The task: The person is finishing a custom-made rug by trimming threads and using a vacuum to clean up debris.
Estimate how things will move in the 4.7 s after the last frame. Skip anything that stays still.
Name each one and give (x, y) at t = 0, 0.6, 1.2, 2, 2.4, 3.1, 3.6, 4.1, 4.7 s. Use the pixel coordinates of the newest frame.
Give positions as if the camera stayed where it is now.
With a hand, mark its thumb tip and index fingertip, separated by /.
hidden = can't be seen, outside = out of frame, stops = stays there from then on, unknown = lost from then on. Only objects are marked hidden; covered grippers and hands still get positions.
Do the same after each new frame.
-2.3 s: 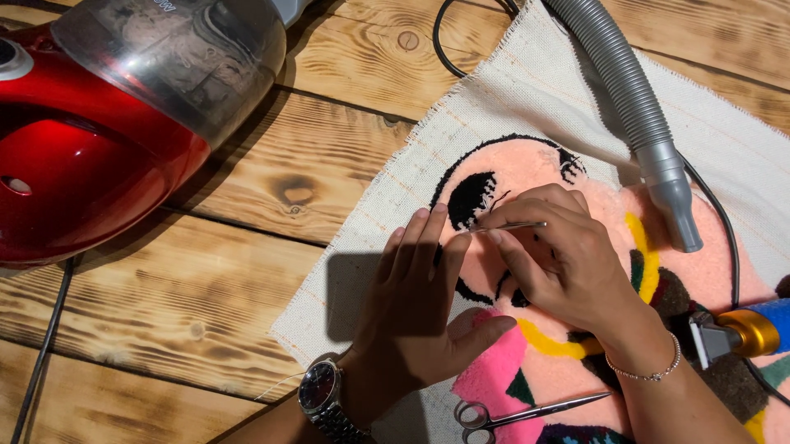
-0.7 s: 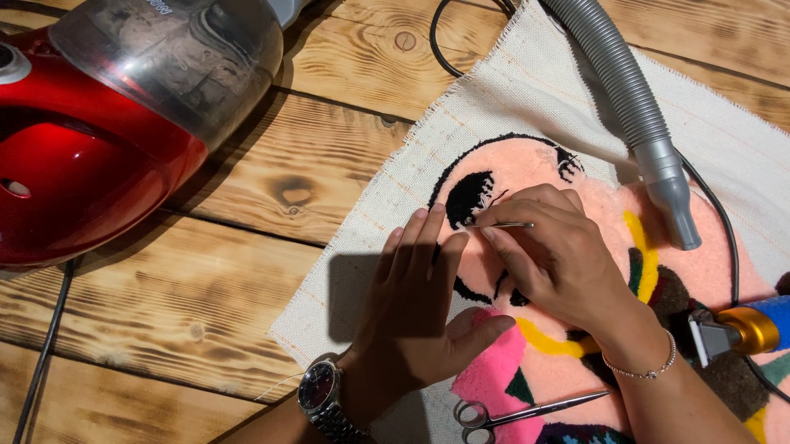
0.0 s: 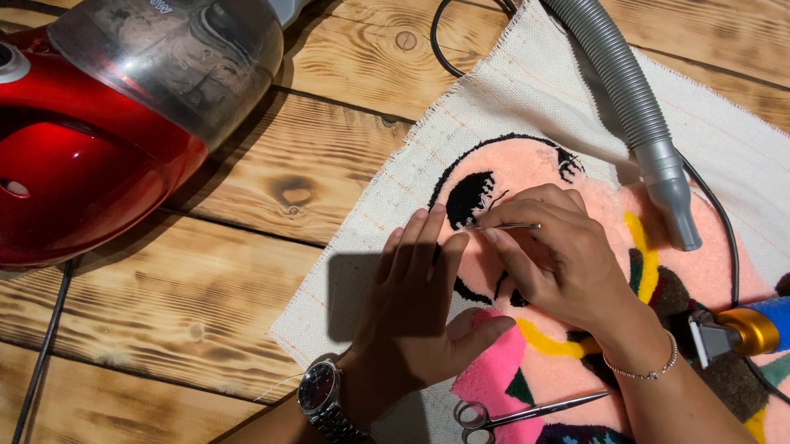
metal tweezers: (505, 227) (503, 230) (505, 224) (534, 205) (531, 212) (516, 224) (516, 223) stops
left hand: (507, 326)/(459, 229) (507, 325)/(459, 229) (508, 326)/(459, 228) (508, 326)/(460, 227) (505, 323)/(469, 225) (509, 326)/(474, 231) stops
right hand: (491, 238)/(487, 222) (491, 242)/(485, 225) (492, 235)/(491, 219) (514, 215)/(513, 200) (509, 225)/(512, 205) (498, 233)/(500, 219) (496, 233)/(501, 220) (498, 229)/(501, 215) (501, 230)/(506, 215)

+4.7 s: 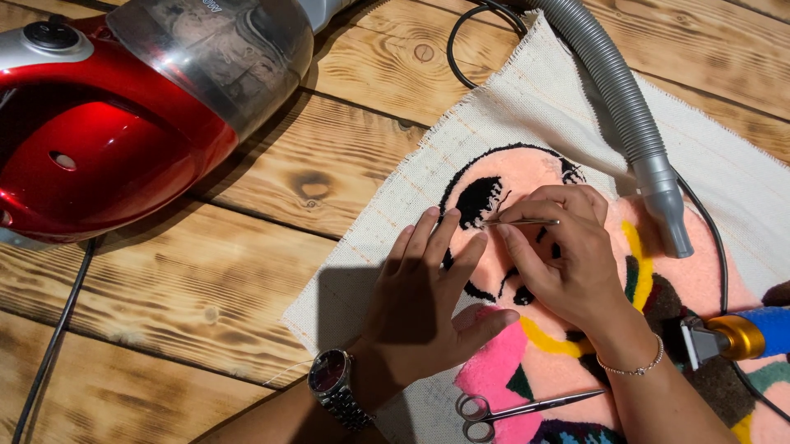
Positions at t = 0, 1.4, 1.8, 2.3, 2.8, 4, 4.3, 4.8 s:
metal tweezers: (521, 222) (524, 225) (545, 211) (520, 225) (522, 225) (538, 219) (529, 228) (516, 229)
right hand: (503, 233)/(508, 219) (505, 235)/(512, 223) (523, 220)/(531, 209) (501, 235)/(501, 220) (503, 237)/(506, 223) (519, 230)/(523, 219) (511, 241)/(518, 226) (499, 241)/(494, 225)

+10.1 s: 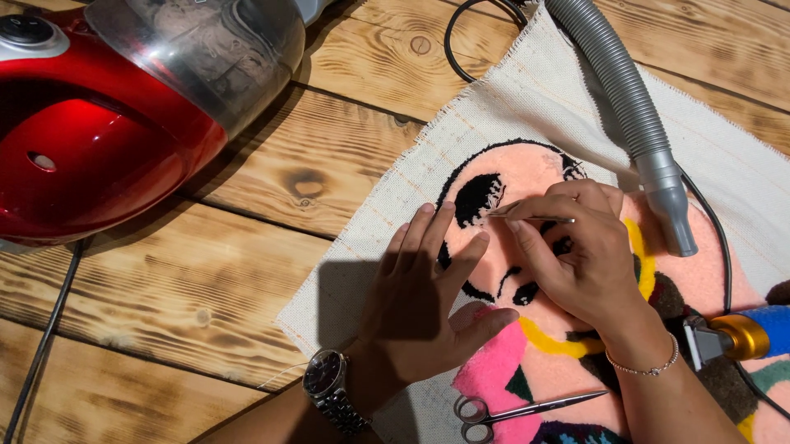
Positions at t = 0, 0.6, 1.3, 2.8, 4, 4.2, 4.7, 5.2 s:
metal tweezers: (532, 218) (521, 226) (537, 219) (686, 159) (587, 84) (553, 107) (615, 97) (556, 125)
gray vacuum hose with nozzle: (626, 89) (626, 89) (626, 89) (607, 70) outside (555, 16) (613, 15) (559, 36)
left hand: (508, 321)/(480, 235) (507, 319)/(481, 231) (508, 321)/(482, 235) (467, 263)/(461, 170) (469, 256)/(452, 156) (466, 258)/(451, 157) (469, 275)/(452, 157) (469, 272)/(452, 154)
right hand: (514, 226)/(516, 212) (506, 236)/(509, 221) (518, 229)/(523, 218) (638, 192)/(663, 196) (491, 149)/(559, 118) (470, 169)/(541, 138) (488, 153)/(578, 135) (459, 181)/(543, 159)

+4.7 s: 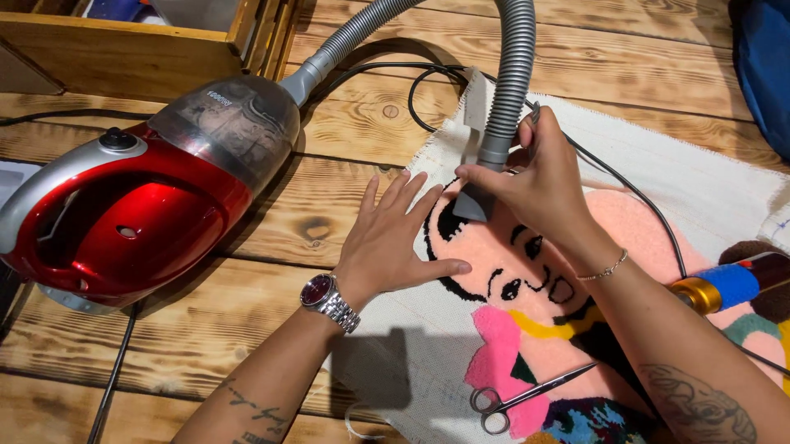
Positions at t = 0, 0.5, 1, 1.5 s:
metal tweezers: (535, 117) (502, 144) (506, 133) (499, 132)
gray vacuum hose with nozzle: (516, 68) (486, 86) (488, 79) (482, 79)
right hand: (458, 173)/(518, 148) (442, 198)/(499, 170) (444, 178)/(502, 153) (443, 179)/(499, 151)

